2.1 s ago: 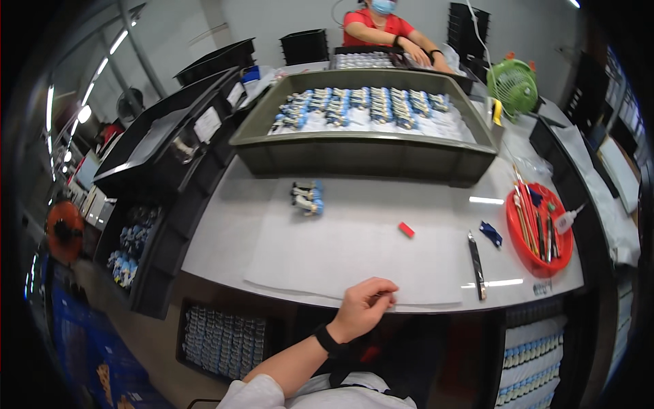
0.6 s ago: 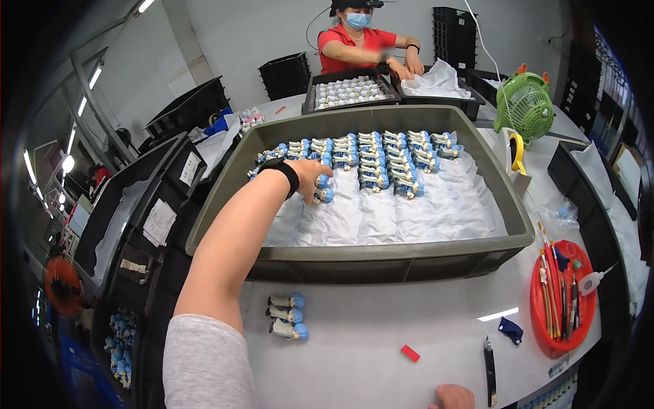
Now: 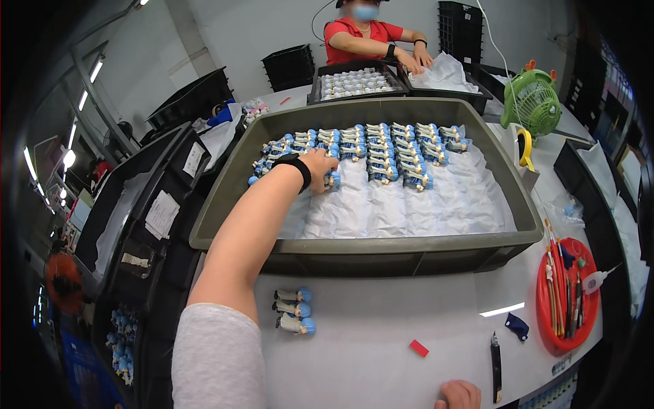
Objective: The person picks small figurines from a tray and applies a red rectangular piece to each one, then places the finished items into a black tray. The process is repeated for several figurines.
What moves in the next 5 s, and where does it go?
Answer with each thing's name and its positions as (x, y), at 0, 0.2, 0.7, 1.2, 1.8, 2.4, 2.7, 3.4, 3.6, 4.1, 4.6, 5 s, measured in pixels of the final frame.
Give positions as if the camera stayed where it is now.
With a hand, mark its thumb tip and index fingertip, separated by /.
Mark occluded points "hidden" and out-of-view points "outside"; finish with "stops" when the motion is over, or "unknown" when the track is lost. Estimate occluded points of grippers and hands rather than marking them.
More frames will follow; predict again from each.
first bunch of blue-haired figurines: (328, 177) (328, 178) (368, 319) (339, 330) stops
second bunch of blue-haired figurines: (264, 190) (264, 190) (264, 190) (264, 190) (280, 188) (277, 184) (277, 189) (392, 326) (378, 325) (382, 344) stops
third bunch of blue-haired figurines: (416, 176) (416, 176) (416, 176) (416, 176) (416, 176) (416, 176) (416, 176) (416, 176) (416, 176) (416, 176) (420, 179) (455, 160)
left hand: (316, 193)/(332, 172) (316, 195)/(328, 174) (348, 326)/(365, 320) (345, 300)/(376, 260) (266, 206)/(287, 178) (267, 205)/(281, 184) (269, 206)/(279, 186) (394, 357)/(398, 349) (373, 354)/(387, 343) (423, 194)/(432, 162) (413, 196)/(419, 171) (433, 180)/(462, 147)

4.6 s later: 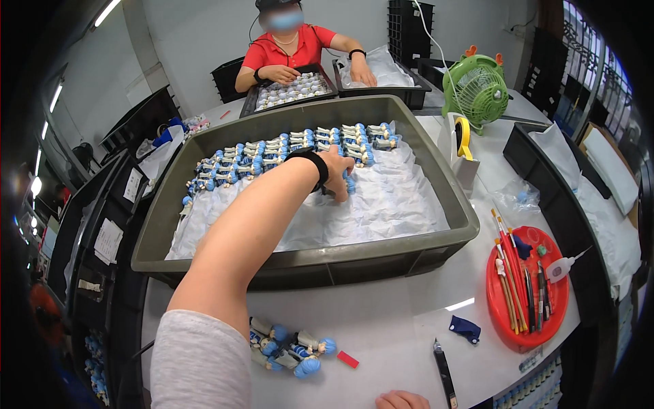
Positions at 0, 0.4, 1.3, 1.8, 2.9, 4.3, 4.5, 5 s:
third bunch of blue-haired figurines: (345, 182) (348, 162) (261, 371) (247, 382) stops
left hand: (338, 201)/(345, 174) (325, 186)/(354, 145) (270, 399)/(281, 389) outside/(295, 401) (319, 406)/(327, 385) (305, 406)/(310, 390) (300, 402)/(304, 387) (299, 400)/(305, 388)
right hand: (381, 408)/(383, 400) (383, 405)/(384, 397) (392, 393)/(392, 388) outside/(378, 408) outside outside outside outside

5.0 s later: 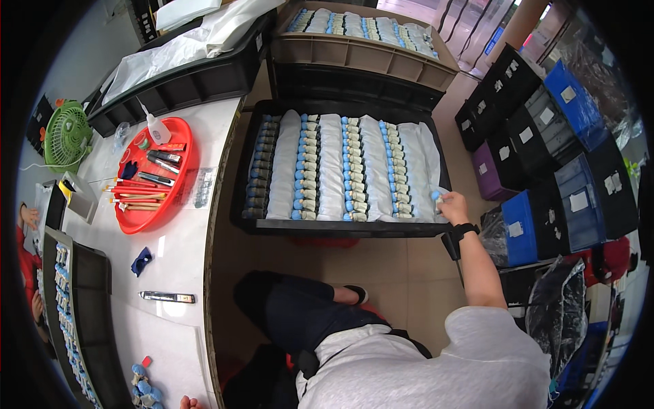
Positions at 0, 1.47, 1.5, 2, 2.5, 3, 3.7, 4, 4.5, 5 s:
small red rectangular piece: (146, 362) (146, 362) (146, 362) (146, 362) (146, 362) (146, 362) (146, 362) (148, 358) (174, 385) (186, 380)
left hand: (191, 408)/(184, 400) outside outside outside outside/(168, 396) (188, 404)/(172, 395) (191, 401)/(174, 392) (200, 396)/(182, 393) (207, 395)/(189, 391) (208, 392)/(193, 388)
right hand: (438, 205)/(442, 198) (396, 165)/(397, 150) (379, 160)/(378, 146) (198, 387)/(185, 385) (192, 394)/(167, 383) (198, 391)/(165, 380) (174, 388)/(153, 378) (147, 352)/(139, 346) (173, 386)/(168, 375) (188, 380)/(186, 373)

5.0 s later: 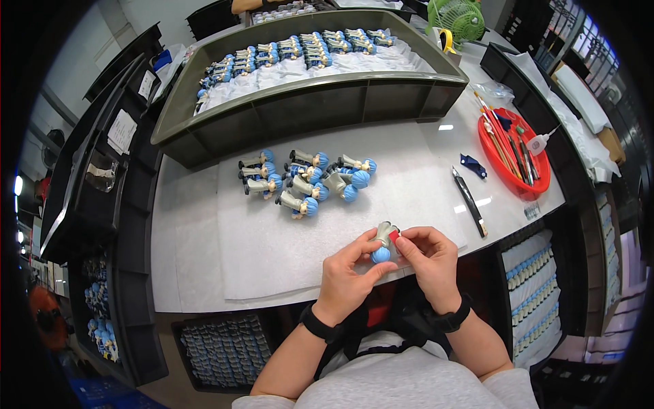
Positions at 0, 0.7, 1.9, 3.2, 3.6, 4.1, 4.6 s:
small red rectangular piece: (394, 236) (392, 237) (383, 229) (390, 236) (386, 232) (411, 245) (392, 234)
right hand: (399, 240)/(399, 234) (398, 239)/(408, 226) (390, 230)/(407, 225) (396, 239)/(409, 235) (393, 235)/(405, 232) (416, 247)/(441, 248) (396, 235)/(420, 238)

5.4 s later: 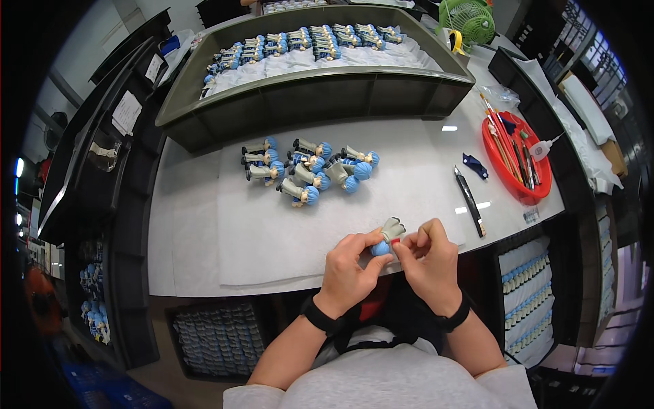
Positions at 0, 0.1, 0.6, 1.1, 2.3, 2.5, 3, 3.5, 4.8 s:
small red rectangular piece: (395, 242) (403, 249) (441, 226) (414, 189) (409, 187) stops
black utility knife: (469, 200) (469, 200) (469, 200) hidden (435, 228) (422, 233) (405, 237) (399, 239) (397, 237)
left hand: (386, 256)/(380, 237) (386, 255)/(380, 236) (376, 253)/(381, 228) (372, 249)/(375, 222) (387, 255)/(371, 241) stops
right hand: (400, 241)/(419, 243) (410, 249)/(433, 250) (447, 225)/(467, 217) (414, 187)/(429, 173) (441, 236)/(430, 212) (419, 245)/(418, 229) (397, 243)/(401, 235) (388, 243)/(404, 250) (388, 243)/(402, 249)

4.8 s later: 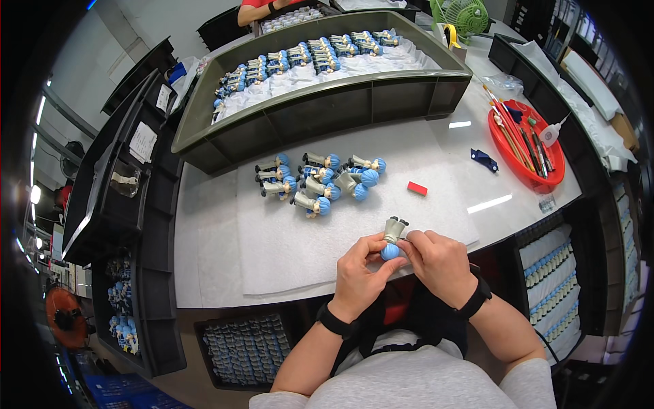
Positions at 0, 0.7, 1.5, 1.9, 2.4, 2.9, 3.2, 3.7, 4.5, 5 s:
black utility knife: (402, 239) (402, 240) (403, 240) (417, 229) (415, 239) stops
right hand: (401, 245)/(416, 250) (403, 247)/(415, 248) (404, 247)/(414, 247) (416, 238)/(423, 229) (418, 248)/(421, 233) stops

